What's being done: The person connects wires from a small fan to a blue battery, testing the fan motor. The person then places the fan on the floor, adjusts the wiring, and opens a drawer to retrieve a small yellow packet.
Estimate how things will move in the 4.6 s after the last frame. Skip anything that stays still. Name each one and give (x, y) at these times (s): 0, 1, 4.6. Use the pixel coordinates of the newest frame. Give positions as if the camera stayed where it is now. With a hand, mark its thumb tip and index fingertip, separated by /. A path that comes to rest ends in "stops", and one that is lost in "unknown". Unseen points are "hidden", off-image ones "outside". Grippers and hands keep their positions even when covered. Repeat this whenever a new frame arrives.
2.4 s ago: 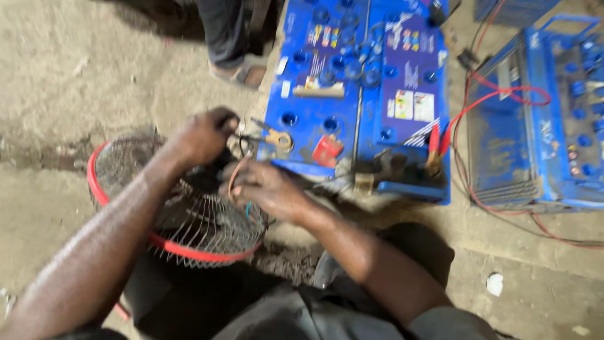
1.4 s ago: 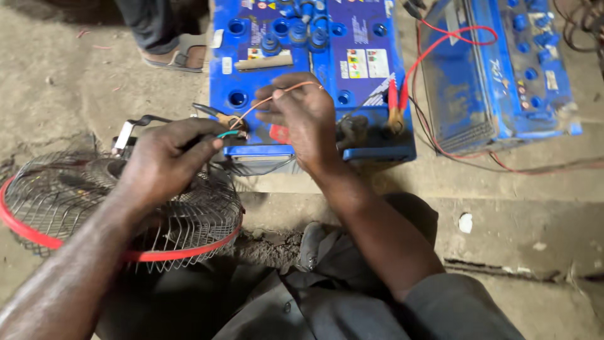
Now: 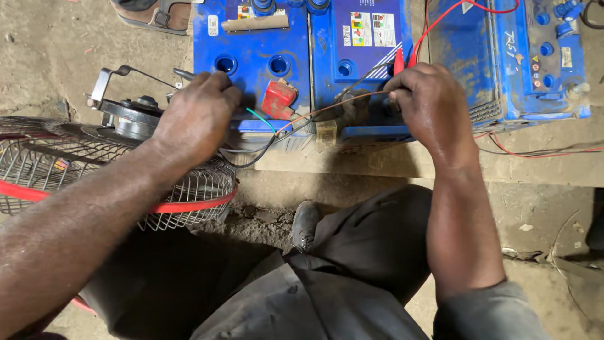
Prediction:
black fan cable with orange and green leads: (277, 135) (296, 112) (266, 136)
left hand: (234, 122)/(234, 99) (248, 92)/(248, 85) (241, 90)/(240, 73)
right hand: (393, 93)/(390, 88) (422, 88)/(417, 90) (389, 101)/(389, 100)

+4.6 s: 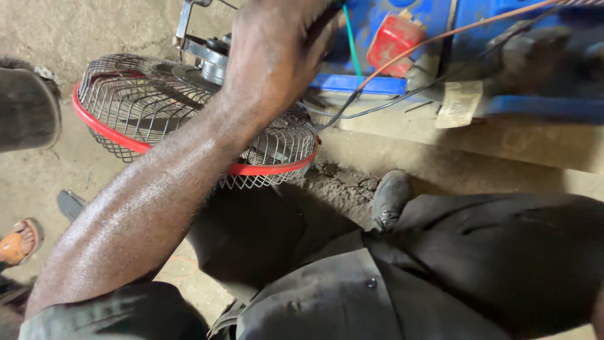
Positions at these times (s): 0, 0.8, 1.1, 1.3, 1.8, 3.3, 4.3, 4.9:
small caged fan with red rim: (193, 118) (193, 118) (193, 118) (193, 118) (193, 118) (323, 214) (363, 245) (359, 235)
black fan cable with orange and green leads: (359, 90) (311, 133) (308, 129) (311, 127) (310, 144) (459, 265) outside (525, 34)
left hand: (337, 27)/(340, 0) outside outside outside (347, 12)/outside (323, 130)/(357, 92) (337, 169)/(338, 148) (311, 1)/outside
right hand: (569, 42)/(571, 41) (388, 1)/outside (347, 54)/(336, 24) (335, 88)/(308, 79) (329, 143)/(317, 126) (409, 305)/(420, 167) outside (594, 35)/(599, 7)

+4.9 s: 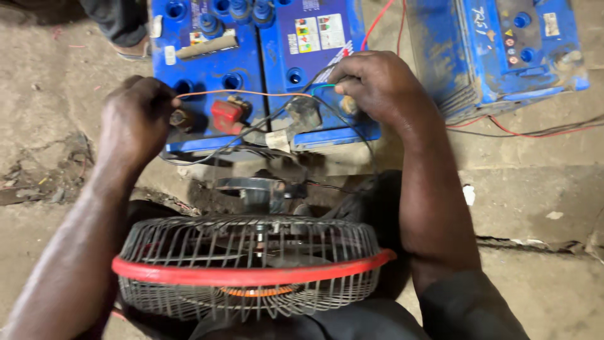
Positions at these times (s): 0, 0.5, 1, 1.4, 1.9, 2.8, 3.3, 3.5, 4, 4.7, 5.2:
small caged fan with red rim: (255, 255) (266, 240) (274, 234) (279, 234) (278, 228) (277, 219) (284, 221) (281, 221) (281, 221) (281, 221) (287, 219)
black fan cable with orange and green leads: (310, 95) (323, 92) (316, 91) (313, 89) (322, 88) (324, 85) (325, 88) (323, 89) (323, 91) (318, 92) (317, 89)
left hand: (174, 97)/(172, 94) (204, 110)/(207, 103) (202, 99)/(201, 94) (199, 95)/(203, 89) (204, 100)/(205, 92) (204, 96)/(205, 90) (216, 101)/(210, 95) (215, 103)/(210, 95) (211, 107)/(209, 101) (211, 103)/(210, 100) (209, 102)/(211, 102)
right hand: (339, 91)/(335, 78) (343, 91)/(342, 81) (354, 94)/(340, 78) (353, 91)/(342, 80) (361, 90)/(349, 83) (360, 91)/(352, 80) (365, 91)/(351, 82) (359, 93)/(347, 82) (349, 94)/(342, 83) (340, 97)/(339, 83) (341, 96)/(340, 82)

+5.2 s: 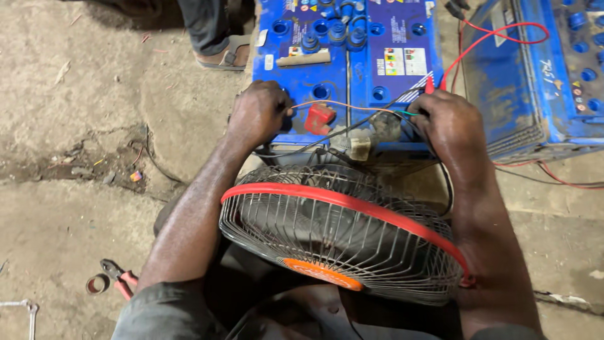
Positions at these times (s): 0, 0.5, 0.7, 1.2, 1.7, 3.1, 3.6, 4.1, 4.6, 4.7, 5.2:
small caged fan with red rim: (342, 229) (338, 233) (337, 235) (335, 238) (338, 238) (344, 232) (342, 232) (330, 230) (293, 224) (296, 222) (294, 215)
black fan cable with orange and green leads: (391, 111) (388, 118) (387, 119) (383, 121) (383, 126) (391, 122) (391, 123) (385, 124) (362, 122) stops
left hand: (285, 109)/(286, 110) (286, 115)/(283, 106) (284, 114)/(281, 108) (281, 118)/(279, 109) (271, 102)/(275, 95) (272, 106)/(274, 99) (274, 109)/(274, 104) (275, 111)/(275, 107) (279, 127)/(279, 124) (292, 121)/(292, 118) (301, 111)/(300, 107)
right hand: (412, 121)/(414, 108) (409, 125)/(413, 115) (409, 126)/(413, 117) (408, 129)/(411, 121) (407, 130)/(407, 121) (421, 134)/(415, 123) (415, 127)/(415, 120) (407, 127)/(411, 123) (401, 120)/(398, 113) (397, 121)/(394, 114) (395, 121)/(392, 114)

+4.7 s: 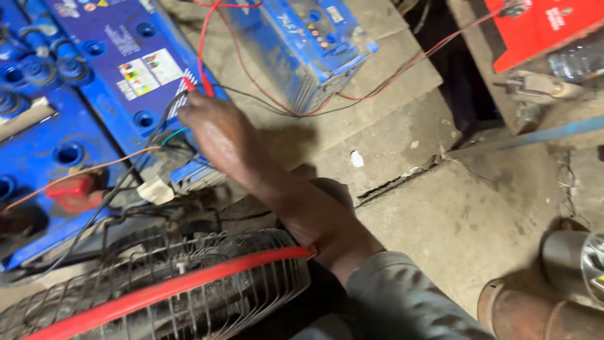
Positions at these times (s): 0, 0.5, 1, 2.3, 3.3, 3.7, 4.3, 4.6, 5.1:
small caged fan with red rim: (160, 293) (150, 291) (191, 270) (204, 261) (227, 244) (228, 239) (196, 291) (189, 333) outside
black fan cable with orange and green leads: (159, 147) (155, 148) (179, 136) (185, 131) (193, 125) (195, 124) (180, 158) (150, 178) (70, 224)
left hand: (73, 194)/(73, 189) (73, 177)/(70, 172) (29, 204)/(28, 195) (40, 198)/(34, 190) (56, 182)/(51, 176) (57, 178)/(53, 174) (118, 240)/(114, 233) (136, 293)/(136, 252) (58, 312)/(56, 302)
right hand: (196, 126)/(188, 121) (192, 128)/(184, 122) (205, 123)/(202, 119) (211, 119)/(208, 117) (226, 119)/(215, 113) (221, 118)/(216, 113) (189, 131)/(193, 130) (154, 137)/(142, 139) (54, 183)/(32, 195)

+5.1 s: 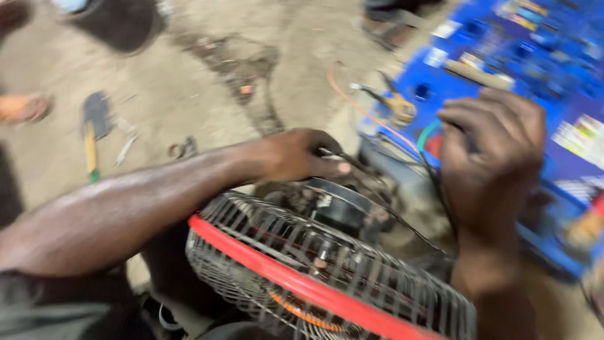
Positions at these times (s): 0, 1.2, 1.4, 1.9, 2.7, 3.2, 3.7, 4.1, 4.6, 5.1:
small caged fan with red rim: (326, 264) (86, 119) (90, 131) (96, 141) stops
black fan cable with orange and green leads: (420, 153) (66, 69) (82, 84) (109, 92) (139, 103) (124, 125) (107, 132) (117, 137) (114, 146) (104, 137)
left hand: (344, 167)/(335, 152) (21, 64)/(19, 72) (51, 92)/(39, 86) (85, 133)/(78, 118) (91, 147)/(89, 140) (127, 129)/(123, 125) (69, 158)/(67, 157) (99, 146)/(100, 148) (86, 167)/(95, 171) (88, 149)/(93, 153)
right hand: (454, 131)/(443, 124) (370, 116)/(361, 96) (374, 130)/(363, 110) (380, 123)/(373, 102) (140, 110)/(138, 99) (119, 128)/(116, 126) (111, 135)/(110, 142) (127, 143)/(128, 145) (118, 120)/(117, 133) (98, 135)/(101, 138)

